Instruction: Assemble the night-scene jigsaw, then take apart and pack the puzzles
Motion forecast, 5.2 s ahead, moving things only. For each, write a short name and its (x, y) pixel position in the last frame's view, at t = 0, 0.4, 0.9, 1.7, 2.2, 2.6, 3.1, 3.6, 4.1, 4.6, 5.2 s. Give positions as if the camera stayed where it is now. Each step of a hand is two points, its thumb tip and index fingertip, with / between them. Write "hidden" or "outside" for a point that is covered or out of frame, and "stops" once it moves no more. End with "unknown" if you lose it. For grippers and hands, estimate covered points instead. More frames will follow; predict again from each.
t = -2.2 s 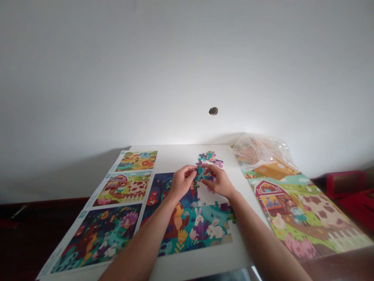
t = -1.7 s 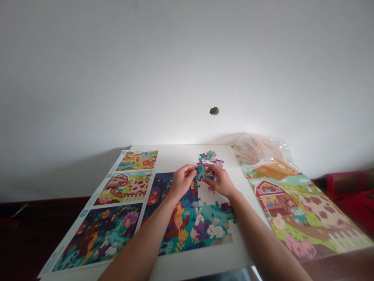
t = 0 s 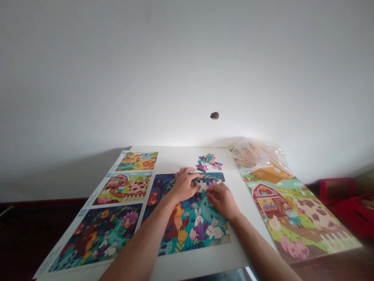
pink flower jigsaw edge piece: (218, 166) (218, 166) (218, 166) (218, 166) (218, 166) (218, 166) (218, 166) (217, 167) (217, 166) (215, 166) (205, 171)
left hand: (198, 186)/(202, 178) (200, 193)/(201, 189) (199, 194)/(200, 192) (198, 194)/(205, 193) (200, 195)/(204, 194) (199, 195)/(205, 195) (189, 182)/(200, 174) (188, 181)/(199, 173) (187, 181)/(199, 173) (187, 181)/(199, 173) (201, 180)/(201, 171)
right hand: (208, 194)/(206, 193) (208, 196)/(206, 195) (208, 198)/(204, 194) (215, 197)/(206, 197) (219, 189)/(218, 179) (220, 188)/(218, 181) (221, 178)/(222, 171) (217, 168)/(217, 163) (218, 169)/(217, 163) (219, 170)/(216, 161) (212, 169)/(212, 164)

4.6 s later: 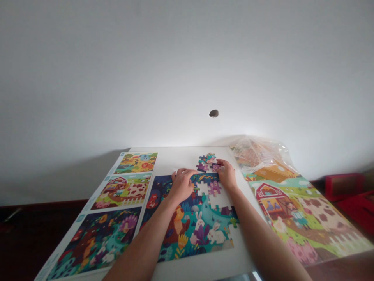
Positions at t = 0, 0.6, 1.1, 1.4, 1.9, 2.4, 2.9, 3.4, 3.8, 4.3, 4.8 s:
pink flower jigsaw edge piece: (216, 166) (205, 172) (201, 172) (200, 173) (200, 173) (210, 165) (227, 187) (223, 187) stops
left hand: (187, 182)/(199, 174) (202, 181)/(202, 172) (197, 174)/(200, 169) (195, 172)/(198, 168) (195, 172)/(197, 168) (199, 179)/(203, 171) (206, 195)/(212, 192) stops
right hand: (220, 170)/(217, 161) (213, 170)/(212, 164) (206, 176)/(205, 167) (207, 179)/(204, 166) (206, 180)/(204, 167) (216, 172)/(217, 159) (232, 191)/(230, 180) (229, 193)/(226, 182) (230, 192)/(225, 181) (226, 191)/(223, 184) (225, 191)/(222, 185)

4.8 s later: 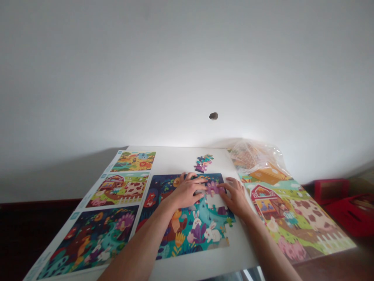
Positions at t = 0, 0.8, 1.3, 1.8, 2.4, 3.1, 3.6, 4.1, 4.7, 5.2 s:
purple jigsaw edge piece: (200, 169) (200, 168) (201, 168) (200, 169) (196, 167) (200, 165) (224, 201) stops
left hand: (203, 194)/(209, 192) (195, 182)/(197, 168) (195, 181)/(198, 169) (193, 174)/(195, 165) (194, 172)/(193, 167) (195, 172)/(194, 162) (199, 182)/(204, 182) (198, 184)/(204, 186) stops
right hand: (222, 191)/(219, 185) (203, 170)/(206, 169) (206, 171)/(206, 167) (207, 168)/(206, 165) (199, 176)/(200, 162) (202, 175)/(204, 160) (221, 212)/(218, 194) (227, 205)/(226, 191) stops

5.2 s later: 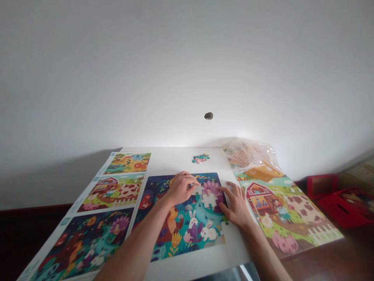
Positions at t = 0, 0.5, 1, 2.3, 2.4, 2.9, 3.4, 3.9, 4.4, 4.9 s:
left hand: (195, 185)/(200, 186) (195, 185)/(200, 186) (195, 185)/(200, 186) (195, 185)/(200, 186) (195, 185)/(200, 186) (196, 185)/(200, 186) (198, 192)/(205, 192) (198, 195)/(207, 194) (189, 179)/(196, 180) (185, 176)/(192, 174)
right hand: (223, 203)/(220, 189) (223, 204)/(219, 191) (234, 199)/(227, 196) (225, 196)/(225, 201) (222, 199)/(224, 206) (222, 200)/(223, 206) (222, 198)/(218, 195) (215, 184)/(214, 182) (195, 163)/(199, 158) (199, 165)/(203, 158)

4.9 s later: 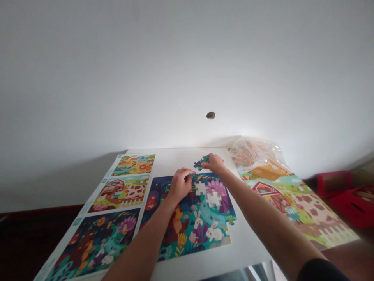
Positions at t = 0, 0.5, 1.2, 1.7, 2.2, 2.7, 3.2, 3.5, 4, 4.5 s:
teal and pink jigsaw piece: (205, 160) (208, 180) (206, 177) (206, 177) (205, 177) (207, 180) (213, 197) (213, 200) stops
left hand: (189, 177)/(196, 175) (203, 183)/(205, 178) (200, 179)/(199, 175) (199, 179)/(199, 174) (199, 178)/(200, 175) (200, 180)/(201, 179) (207, 197)/(207, 196) (206, 201)/(207, 200) stops
right hand: (203, 165)/(207, 158) (210, 182)/(210, 173) (215, 175)/(214, 171) (214, 175)/(214, 172) (214, 175)/(214, 173) (213, 176)/(212, 172) (217, 190)/(215, 190) (216, 193)/(216, 194) (217, 194)/(215, 194) (218, 193)/(214, 191)

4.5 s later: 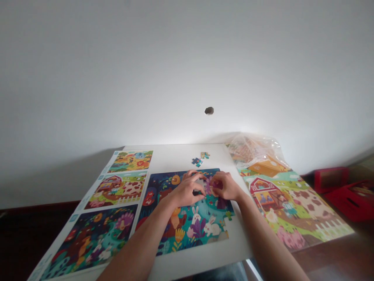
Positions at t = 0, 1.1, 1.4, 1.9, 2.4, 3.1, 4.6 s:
dark blue jigsaw piece: (197, 162) (197, 162) (197, 162) (197, 162) (198, 171) stops
left hand: (203, 197)/(206, 197) (203, 198)/(205, 199) (204, 195)/(206, 197) (185, 176)/(192, 168) (189, 168)/(192, 162) (192, 171)/(195, 164) (194, 171)/(191, 164)
right hand: (216, 189)/(213, 187) (211, 196)/(212, 193) (210, 185)/(207, 180) (199, 166)/(205, 161) (200, 176)/(202, 166) (207, 170)/(208, 162) (202, 176)/(203, 164)

